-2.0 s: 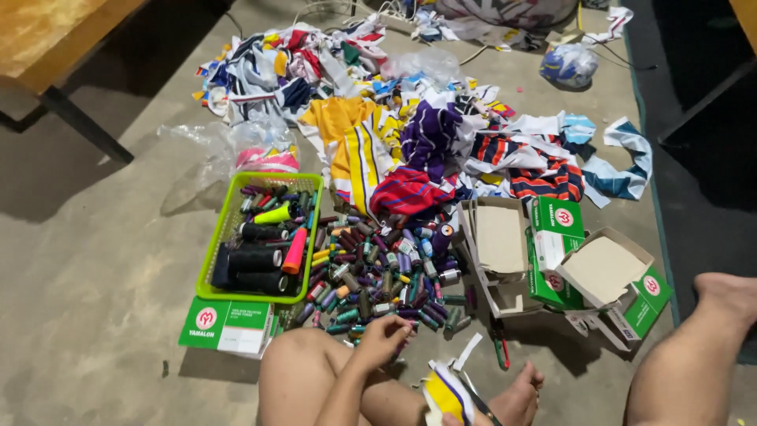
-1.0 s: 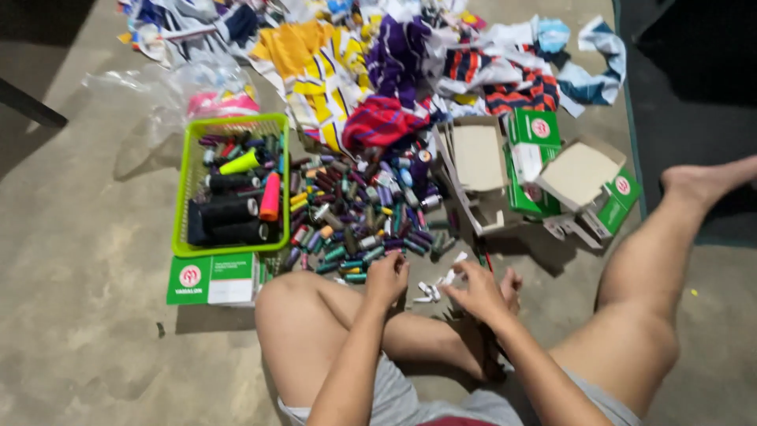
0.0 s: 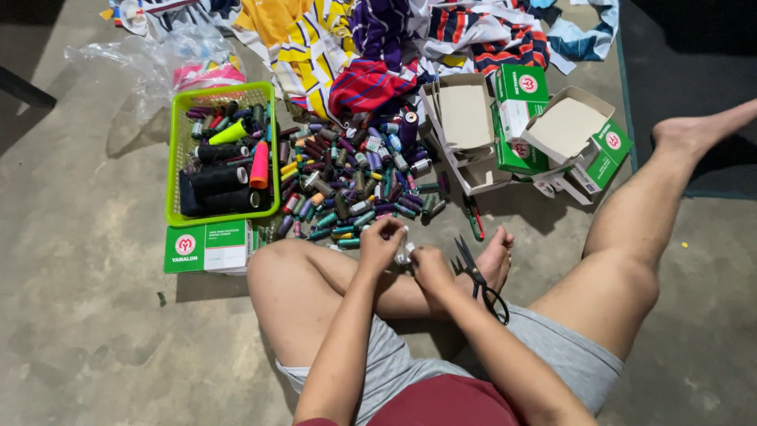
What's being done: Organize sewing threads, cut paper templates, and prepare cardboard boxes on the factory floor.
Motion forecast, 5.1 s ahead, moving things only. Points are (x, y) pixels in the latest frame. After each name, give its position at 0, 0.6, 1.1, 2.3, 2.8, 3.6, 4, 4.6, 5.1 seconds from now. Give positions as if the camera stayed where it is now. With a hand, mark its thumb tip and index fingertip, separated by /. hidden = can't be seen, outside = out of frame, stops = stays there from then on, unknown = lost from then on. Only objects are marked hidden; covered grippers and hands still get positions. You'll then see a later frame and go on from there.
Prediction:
bunch of white fabric strips: (403, 251) (399, 228) (421, 245) (415, 254) (415, 247) (436, 259) (439, 257) (433, 255) hidden
left hand: (405, 230)/(405, 225) (399, 230)/(399, 219) (374, 251)/(372, 249) (423, 260)/(424, 239) (417, 250)/(422, 241) (400, 265)/(395, 263) (408, 237)/(400, 234) (427, 256)/(424, 252) (411, 251)/(415, 227)
right hand: (412, 261)/(411, 259) (404, 237)/(411, 212) (422, 246)/(422, 238) (415, 248)/(418, 242) (424, 236)/(426, 228) (432, 233)/(426, 244) (438, 231)/(429, 242) (434, 234)/(426, 240) (431, 235)/(439, 257)

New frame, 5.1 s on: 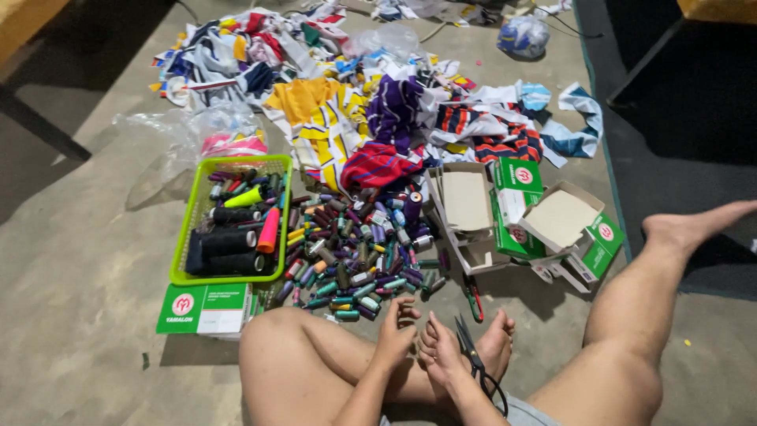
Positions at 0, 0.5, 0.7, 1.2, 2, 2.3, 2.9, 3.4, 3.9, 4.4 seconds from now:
bunch of white fabric strips: hidden hidden hidden (389, 319) (317, 266) (240, 242) stops
green cardboard box lid: (517, 238) (517, 238) (517, 238) (517, 238) (517, 238) (517, 238) (517, 238) (517, 238) (517, 238) (512, 216)
left hand: (409, 329)/(414, 303) (430, 315)/(426, 296) (419, 307)/(414, 291) (338, 327)/(334, 308) (280, 309)/(278, 295) (260, 285)/(246, 272) (508, 339)/(509, 305) (459, 282)/(455, 280) (431, 319)/(431, 321) (434, 315)/(433, 319)
right hand: (430, 312)/(437, 336) (428, 317)/(408, 313) (422, 317)/(409, 319) (397, 294)/(385, 301) (322, 237)/(306, 250) (298, 254)/(307, 237) (495, 297)/(438, 285) (518, 326)/(514, 318) (500, 260)/(537, 250) (528, 251)/(536, 234)

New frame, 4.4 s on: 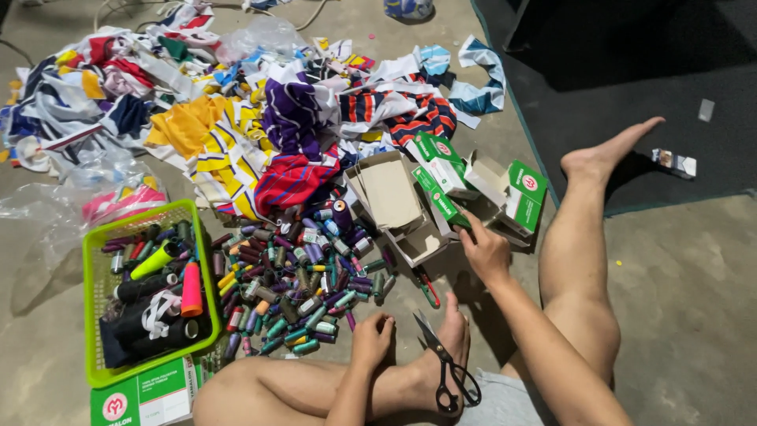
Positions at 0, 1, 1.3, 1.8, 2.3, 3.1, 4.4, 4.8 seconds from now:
shallow cardboard tray: (487, 183) (490, 165) stops
green and white cardboard box: (442, 164) (445, 173) (444, 171) (452, 183) (461, 165) (449, 199) stops
green cardboard box lid: (440, 199) (505, 260) (488, 255) (491, 250) (490, 218) (508, 242) stops
white-sided cardboard tray: hidden (478, 206) (476, 200) (434, 244) (431, 240) (371, 267) (278, 298) (289, 298)
open cardboard tray: hidden hidden hidden hidden hidden (442, 281) (367, 310) (367, 310)
left hand: (391, 318)/(392, 321) (443, 235)/(436, 233) (455, 222)/(443, 240) (409, 246)/(393, 245) (414, 265)/(401, 256) (346, 321)/(331, 313) (291, 344)/(282, 346) (295, 340)/(289, 346)
right hand: (463, 230)/(466, 212) (520, 291)/(516, 305) (510, 285)/(500, 295) (504, 275)/(491, 286) (485, 267)/(470, 277) (469, 286)/(474, 272) (342, 236)/(342, 242) (326, 246)/(331, 228)

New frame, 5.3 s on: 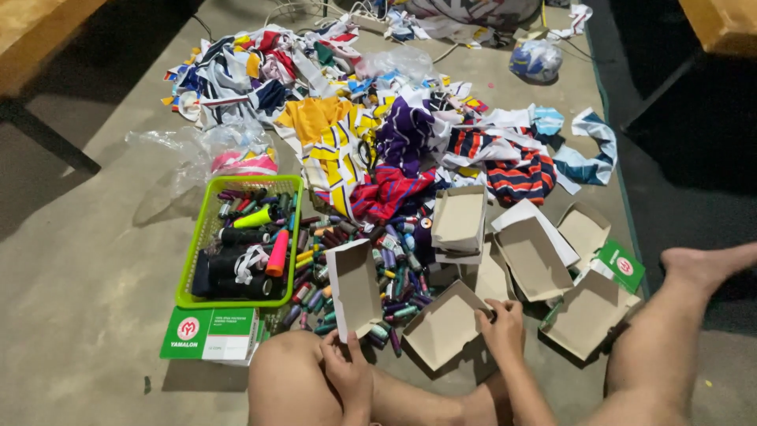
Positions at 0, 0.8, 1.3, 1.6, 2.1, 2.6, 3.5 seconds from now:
white-sided cardboard tray: (354, 289) (373, 306) outside outside outside outside outside
open cardboard tray: (446, 325) (483, 312) stops
left hand: (348, 333)/(340, 331) (343, 347)/(344, 342) outside outside outside outside outside
right hand: (478, 313)/(486, 303) (510, 363)/(499, 352) outside outside outside outside outside

